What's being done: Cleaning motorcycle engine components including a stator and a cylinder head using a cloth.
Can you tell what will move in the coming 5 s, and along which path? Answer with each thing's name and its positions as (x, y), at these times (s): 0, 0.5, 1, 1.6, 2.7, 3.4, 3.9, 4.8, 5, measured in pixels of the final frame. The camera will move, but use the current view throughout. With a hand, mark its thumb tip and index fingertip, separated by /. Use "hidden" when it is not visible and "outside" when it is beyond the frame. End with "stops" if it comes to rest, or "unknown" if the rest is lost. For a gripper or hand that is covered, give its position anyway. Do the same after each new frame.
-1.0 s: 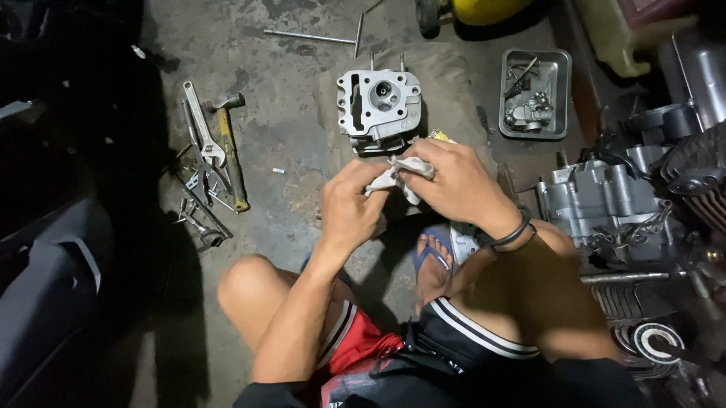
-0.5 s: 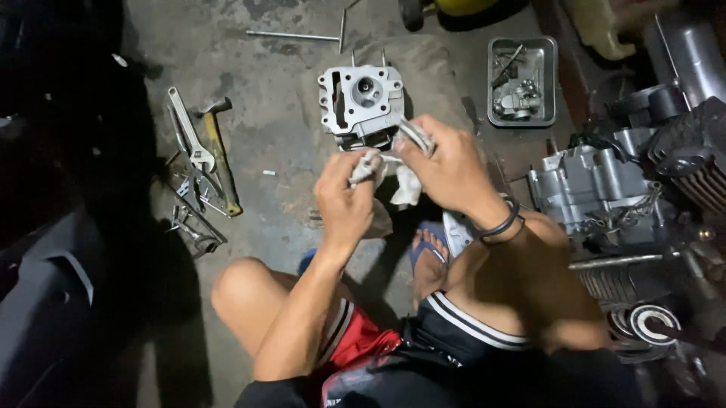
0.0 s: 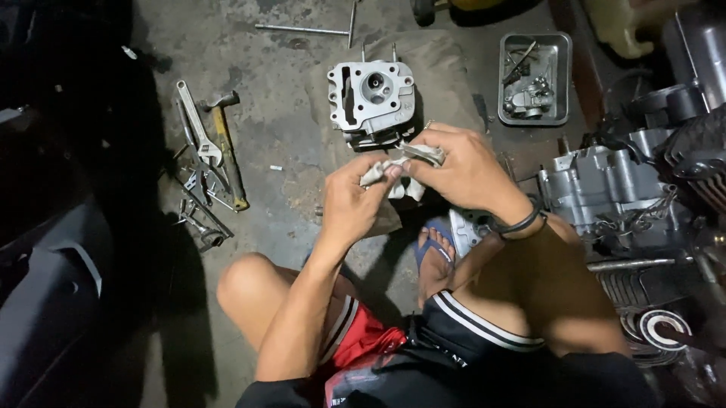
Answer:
white cleaning cloth: (399, 163) (400, 160) (396, 165) (407, 169) (400, 175) (337, 183) (462, 134) outside outside
left hand: (398, 170)/(391, 162) (383, 171)/(385, 165) (393, 172)/(382, 167) (390, 186)/(398, 171) (377, 192)/(391, 173) (317, 165)/(325, 153) (458, 150)/(442, 103) (509, 136)/(510, 106) (454, 102)/(452, 78)
right hand: (407, 167)/(408, 156) (414, 147)/(418, 135) (408, 170)/(407, 159) (409, 159)/(412, 149) (426, 169)/(422, 156) (387, 181)/(384, 136) (477, 148)/(471, 105) outside outside

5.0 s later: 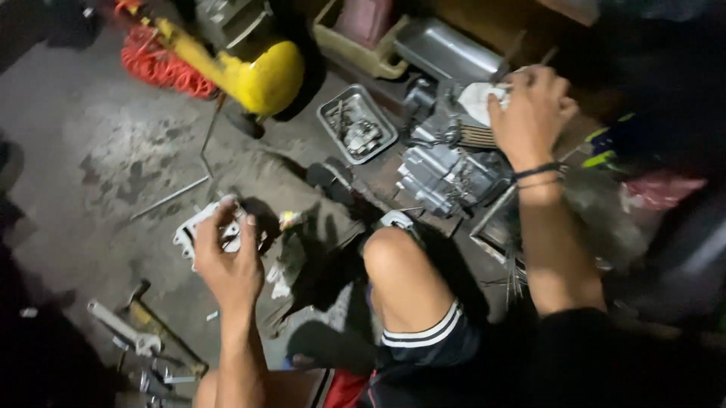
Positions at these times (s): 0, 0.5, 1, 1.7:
silver cylinder head with studs: (211, 233) (218, 236) (115, 263) (129, 325)
left hand: (247, 218)/(235, 204) (251, 250)/(227, 195) (139, 275)/(60, 263) (99, 368)/(114, 312)
right hand: (491, 98)/(510, 84) (328, 196)/(327, 176) (345, 185)/(344, 170) (413, 122)/(412, 111)

